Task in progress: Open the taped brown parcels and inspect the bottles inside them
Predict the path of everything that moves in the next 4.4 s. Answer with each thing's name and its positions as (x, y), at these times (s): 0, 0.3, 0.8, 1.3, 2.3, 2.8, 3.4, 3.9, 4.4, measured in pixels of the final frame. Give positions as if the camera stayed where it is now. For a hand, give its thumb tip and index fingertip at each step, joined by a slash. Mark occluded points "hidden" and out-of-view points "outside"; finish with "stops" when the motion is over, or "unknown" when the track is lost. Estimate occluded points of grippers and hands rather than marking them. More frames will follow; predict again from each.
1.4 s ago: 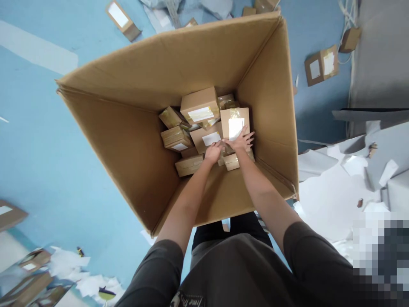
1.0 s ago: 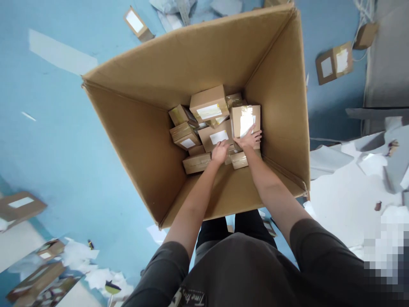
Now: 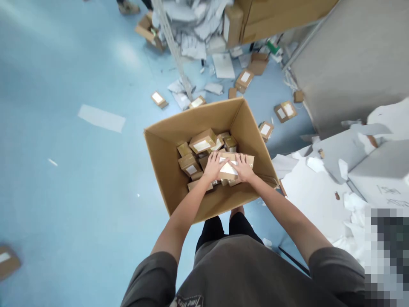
taped brown parcel with white labels: (231, 166) (249, 169) (353, 226) (346, 232) (350, 219) (382, 237) (383, 233) (356, 227) (358, 224)
left hand: (220, 179)/(228, 158) (232, 186)/(251, 161) (318, 224)/(367, 217) (326, 224)/(350, 217) (320, 226)/(339, 221) (390, 218)/(397, 207) (360, 238)/(373, 230) (370, 221)/(370, 206) (334, 237)/(344, 222)
right hand: (236, 182)/(228, 160) (254, 192)/(258, 162) (336, 246)/(379, 228) (336, 248)/(363, 234) (330, 239)/(347, 232) (401, 245)/outside (365, 252)/(378, 241) (369, 232)/(380, 220) (337, 247)/(351, 233)

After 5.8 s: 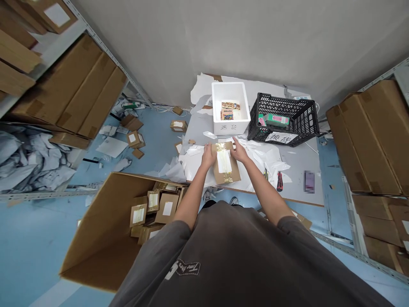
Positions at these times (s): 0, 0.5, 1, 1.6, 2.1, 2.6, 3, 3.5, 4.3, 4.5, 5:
yellow and black utility knife: (267, 176) (267, 176) (267, 176) (264, 166) (223, 151) (224, 152) (228, 161) (234, 172) (229, 161) (228, 162) (240, 182)
left hand: (217, 153)/(212, 143) (217, 172)/(217, 151) (218, 173)/(216, 153) (222, 168)/(216, 153) (223, 168)/(216, 148) stops
right hand: (231, 151)/(232, 137) (245, 160)/(246, 148) (266, 180)/(267, 179) (259, 167)/(263, 165) (223, 154)/(224, 149) (224, 156)/(224, 154) (228, 166)/(229, 162) (235, 180)/(236, 176) (230, 166)/(229, 162) (228, 166)/(228, 161) (240, 189)/(239, 178)

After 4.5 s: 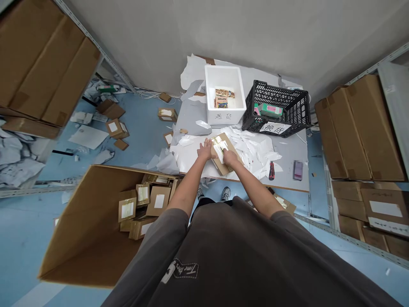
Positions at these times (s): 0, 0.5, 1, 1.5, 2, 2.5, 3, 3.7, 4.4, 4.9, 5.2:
yellow and black utility knife: (224, 153) (236, 172) (246, 164) (242, 151) (242, 146) (244, 163) (245, 172) (245, 165) (248, 159) (245, 156) (242, 154)
left hand: (218, 158)/(212, 139) (218, 158)/(211, 139) (217, 158)/(220, 147) (220, 164)/(227, 155) (228, 169)/(231, 156) (227, 173)/(233, 158) (228, 173)/(232, 151) (231, 157)/(231, 147) (230, 159)/(230, 151) (229, 157)/(229, 149) (212, 157)/(212, 146)
right hand: (224, 157)/(224, 152) (236, 178)/(234, 168) (239, 165)/(245, 161) (235, 155)/(242, 150) (236, 153)/(241, 146) (244, 163)/(241, 164) (239, 169)/(240, 172) (244, 166)/(243, 163) (246, 161)/(246, 158) unknown

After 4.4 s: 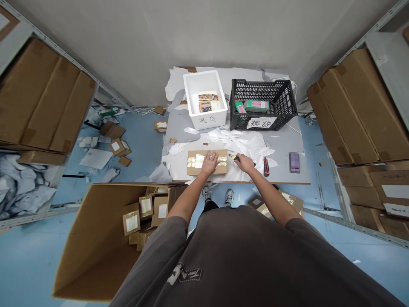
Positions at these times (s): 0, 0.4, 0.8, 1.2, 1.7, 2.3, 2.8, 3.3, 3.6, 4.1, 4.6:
taped brown parcel with white labels: (207, 162) (207, 162) (206, 160) (200, 154) (201, 152) (201, 153) (200, 158) stops
yellow and black utility knife: (236, 159) (233, 157) (230, 155) (215, 162) (222, 153) (225, 159) (224, 156) (226, 166) (227, 175) (227, 170) (228, 166)
left hand: (219, 162)/(218, 154) (215, 159)/(216, 151) (200, 161)/(199, 151) (193, 156)/(190, 151) (200, 165)/(199, 155) (202, 174)/(210, 163) (212, 175)/(215, 158) (212, 177)/(215, 156) (212, 176)/(216, 155) (212, 162)/(215, 150) (211, 160)/(214, 153)

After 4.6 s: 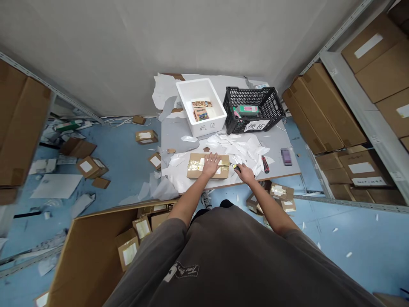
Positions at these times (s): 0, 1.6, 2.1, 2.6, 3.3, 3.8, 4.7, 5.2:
taped brown parcel with white labels: (208, 166) (223, 164) (223, 165) (209, 163) stops
yellow and black utility knife: (237, 168) (241, 169) (240, 167) (222, 167) (231, 166) (226, 172) (199, 151) (199, 154)
left hand: (220, 165)/(220, 157) (236, 173)/(217, 163) (232, 174)/(216, 164) (207, 170)/(200, 166) (216, 176)/(203, 165) unknown
right hand: (233, 170)/(234, 165) (235, 164)/(238, 168) (233, 165)/(236, 166) (217, 167)/(218, 166) (223, 168)/(228, 166) (218, 171)/(221, 172) (200, 155)/(201, 151) (200, 159)/(201, 152)

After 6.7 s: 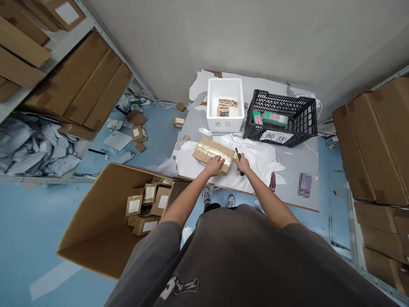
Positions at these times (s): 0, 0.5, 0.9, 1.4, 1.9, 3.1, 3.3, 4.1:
taped brown parcel with white labels: (213, 155) (211, 160) (211, 160) (211, 160) (211, 160) (212, 161) (211, 163) (216, 164)
yellow and black utility knife: (238, 158) (234, 156) (235, 164) (241, 170) hidden (243, 163) (242, 164) (237, 169)
left hand: (222, 170)/(225, 160) (221, 176)/(224, 162) (221, 176)/(224, 159) (221, 177)/(225, 160) (224, 165)/(223, 150) (225, 162)/(223, 150) (224, 162)/(220, 151) (208, 175)/(217, 167)
right hand: (231, 158)/(237, 158) (229, 157)/(232, 157) (232, 164)/(234, 167) (231, 169)/(235, 171) unknown

